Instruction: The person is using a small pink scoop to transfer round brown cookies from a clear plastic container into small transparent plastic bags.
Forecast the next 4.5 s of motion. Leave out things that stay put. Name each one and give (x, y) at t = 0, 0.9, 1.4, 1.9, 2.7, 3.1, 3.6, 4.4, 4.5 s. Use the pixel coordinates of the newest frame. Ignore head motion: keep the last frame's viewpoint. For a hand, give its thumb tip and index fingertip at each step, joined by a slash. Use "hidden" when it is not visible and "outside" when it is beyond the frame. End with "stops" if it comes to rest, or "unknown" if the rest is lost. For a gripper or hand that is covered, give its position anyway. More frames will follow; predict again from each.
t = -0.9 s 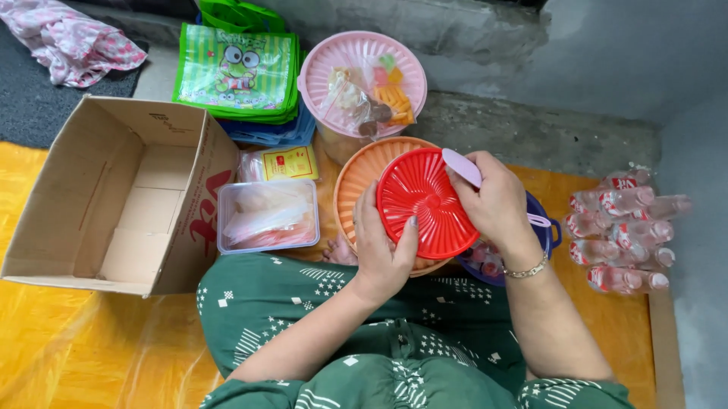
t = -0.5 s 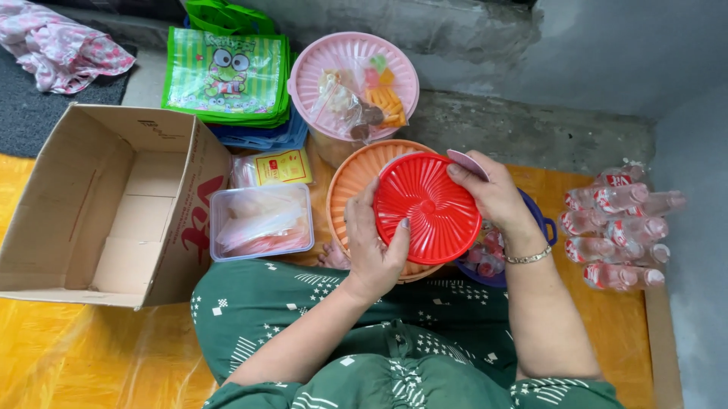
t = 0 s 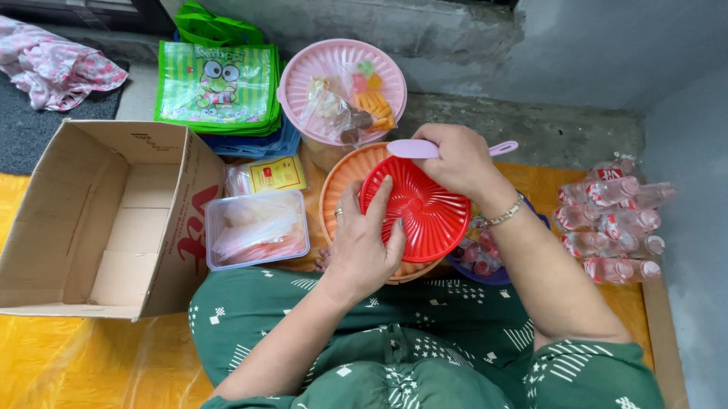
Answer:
small container with red lid: (416, 209) (422, 206) (416, 205) (419, 206) (420, 203) (413, 210) (414, 212) (387, 211) (387, 211)
small pink scoop: (444, 149) (472, 181) (463, 184) (472, 175) (472, 204) (472, 204) (489, 239) (457, 262) (446, 267)
left hand: (400, 224)/(390, 180) (455, 229)/(394, 169) (445, 218)/(388, 156) (430, 193)/(383, 148) (450, 264)/(418, 166) (439, 293)/(425, 165) (428, 274)/(410, 170) (316, 141)/(296, 138) (317, 132)/(293, 121)
right hand: (413, 157)/(412, 146) (448, 182)/(452, 172) (434, 173)/(441, 168) (440, 161)/(432, 166) (448, 200)/(444, 187) (464, 199)/(442, 188) (473, 230)/(467, 244) (437, 251)/(447, 241) (424, 258)/(439, 245)

